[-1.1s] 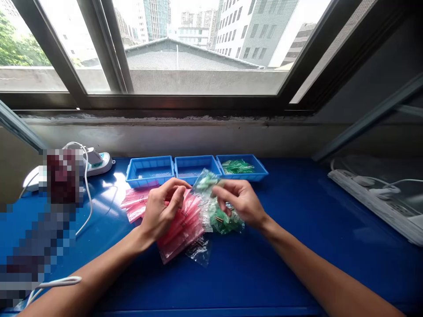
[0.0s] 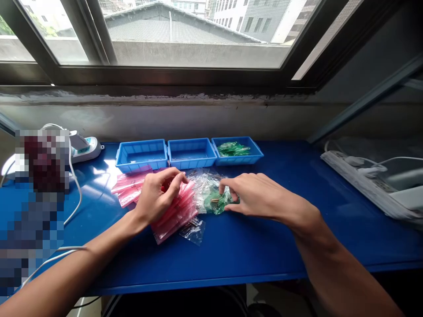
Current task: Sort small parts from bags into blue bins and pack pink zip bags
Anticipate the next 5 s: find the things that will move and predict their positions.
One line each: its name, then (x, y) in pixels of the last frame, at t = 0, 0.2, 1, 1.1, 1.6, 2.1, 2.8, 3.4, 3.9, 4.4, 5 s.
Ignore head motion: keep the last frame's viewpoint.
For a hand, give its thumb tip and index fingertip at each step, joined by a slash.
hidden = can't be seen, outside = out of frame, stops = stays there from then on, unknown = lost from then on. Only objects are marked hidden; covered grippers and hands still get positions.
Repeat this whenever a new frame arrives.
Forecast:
small green parts bag: (215, 202) (216, 201) (193, 178) (194, 177) (191, 175) (195, 177) (196, 177) (195, 176) (194, 175) (196, 179) (229, 147)
left hand: (185, 174)/(186, 187) (185, 175)/(187, 187) (189, 179)/(186, 189) (187, 179)/(184, 189) (186, 175)/(183, 182) (185, 178)/(187, 177) (187, 178)/(185, 184) (188, 176)/(186, 186) (182, 177)/(188, 169) (183, 173)/(180, 186) (183, 173)/(184, 187)
right hand: (227, 206)/(222, 194) (234, 197)/(227, 198) (202, 175)/(203, 171) (199, 178)/(200, 178) (195, 183)/(197, 185) (202, 179)/(193, 171) (201, 182)/(196, 182) (197, 181)/(195, 184) (205, 180)/(195, 167) (199, 183)/(202, 194) (217, 160)/(215, 164)

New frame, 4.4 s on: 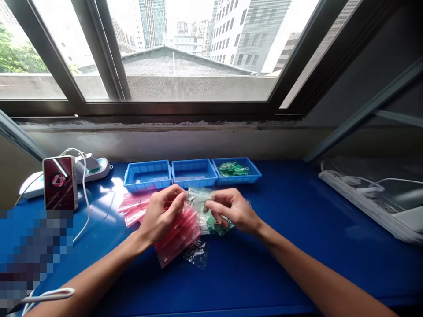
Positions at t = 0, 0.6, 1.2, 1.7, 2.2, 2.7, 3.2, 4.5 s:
small green parts bag: (200, 199) (229, 169) stops
small green parts bag: hidden (218, 220) (218, 220) (224, 222) (204, 200) (199, 201) stops
left hand: (188, 193)/(185, 205) (188, 194)/(189, 207) (191, 197)/(193, 208) (191, 197)/(194, 210) (197, 201)/(196, 203) (195, 198)/(190, 207) (195, 198)/(191, 205) (196, 199)/(186, 213)
right hand: (202, 203)/(206, 213) (219, 180)/(217, 184) (226, 222)/(217, 207) (229, 221)/(237, 218) (208, 202)/(215, 198) (201, 203)/(207, 204) (202, 201)/(202, 201) (204, 200)/(209, 212)

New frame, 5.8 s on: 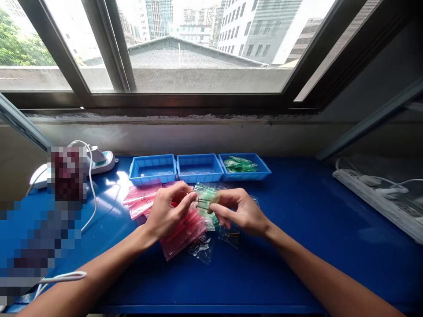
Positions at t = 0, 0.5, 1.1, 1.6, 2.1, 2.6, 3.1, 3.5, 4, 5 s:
small green parts bag: (206, 198) (237, 163) stops
small green parts bag: hidden (218, 214) (218, 214) (218, 214) (223, 204) (205, 192) (204, 193) (205, 192) (207, 191) (204, 193)
left hand: (197, 192)/(193, 203) (193, 187)/(195, 198) (196, 190)/(197, 202) (197, 190)/(198, 202) (195, 189)/(197, 200) (199, 192)/(194, 203) (198, 192)/(194, 200) (197, 193)/(199, 196) (192, 192)/(198, 181) (198, 193)/(195, 202)
right hand: (206, 206)/(213, 216) (239, 165)/(242, 171) (245, 162)/(246, 169) (225, 217)/(222, 210) (227, 200)/(233, 203) (211, 191)/(216, 190) (206, 198)/(210, 201) (210, 195)/(205, 193) (219, 194)/(208, 180) (212, 195)/(206, 198)

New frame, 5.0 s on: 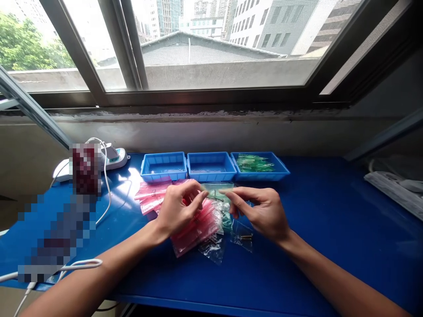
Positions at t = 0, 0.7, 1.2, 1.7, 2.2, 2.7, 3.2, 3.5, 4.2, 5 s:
small green parts bag: (217, 192) (217, 191) (216, 195) (253, 156) (255, 163) stops
small green parts bag: hidden hidden hidden (227, 218) (227, 218) (227, 218) (230, 214) (237, 200) (220, 190) (216, 190)
left hand: (210, 192)/(207, 201) (201, 191)/(211, 181) (211, 192)/(201, 207) (206, 186)/(206, 205) (207, 188)/(208, 205) (206, 189)/(208, 205) (207, 191)/(208, 207) (207, 188)/(209, 202) (210, 190)/(206, 198) (204, 190)/(209, 187)
right hand: (225, 194)/(218, 197) (231, 193)/(220, 182) (224, 195)/(228, 211) (257, 159)/(256, 168) (266, 164)/(268, 163) (227, 228)/(231, 209) (235, 218)/(236, 218) (236, 194)/(245, 203) (218, 196)/(221, 198) (226, 193)/(218, 179)

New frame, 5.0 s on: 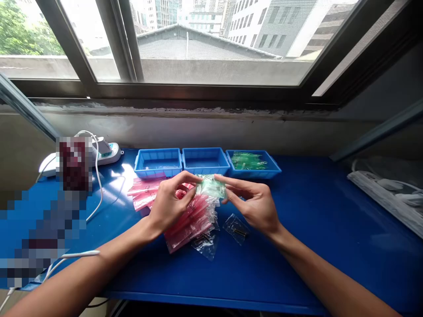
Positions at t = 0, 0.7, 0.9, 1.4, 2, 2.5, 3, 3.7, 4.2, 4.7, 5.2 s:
small green parts bag: (211, 187) (212, 189) (212, 189) (212, 186) (211, 193) (260, 155) (249, 160) stops
small green parts bag: hidden hidden hidden hidden hidden hidden hidden (221, 187) (227, 185) (210, 184) (209, 184)
left hand: (198, 186)/(204, 184) (205, 188)/(198, 199) (205, 188)/(198, 198) (198, 185)/(203, 183) (202, 187)/(198, 201) (199, 188)/(199, 201) (200, 190)/(201, 201) (201, 190)/(202, 202) (201, 189)/(202, 200) (205, 188)/(201, 196) (203, 186)/(200, 195)
right hand: (220, 190)/(213, 176) (215, 192)/(219, 205) (215, 193)/(220, 205) (218, 188)/(208, 178) (215, 190)/(214, 200) (269, 153)/(266, 157) (262, 164)/(260, 160) (221, 195)/(213, 190) (230, 183)/(233, 189) (219, 184)/(215, 190) (214, 190)/(212, 192)

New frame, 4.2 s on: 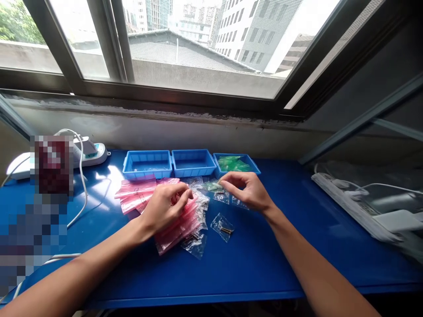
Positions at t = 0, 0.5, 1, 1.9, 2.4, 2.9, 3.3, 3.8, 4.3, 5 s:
small green parts bag: (214, 186) (199, 186) (198, 186) (200, 185) (199, 190) (198, 186) (199, 188) (250, 152) (245, 163) (245, 163)
left hand: (190, 191)/(192, 202) (194, 189)/(190, 197) (193, 188)/(189, 197) (188, 189)/(194, 179) (194, 188)/(185, 203) (189, 187)/(192, 183) (190, 187)/(192, 185) (191, 186)/(191, 197) stops
right hand: (217, 184)/(219, 190) (207, 185)/(204, 191) (203, 191)/(200, 193) (208, 192)/(204, 176) (202, 192)/(208, 202) (208, 189)/(201, 180) (206, 191)/(201, 185) (255, 154)/(251, 162) (256, 160)/(256, 163) (236, 204)/(245, 201)

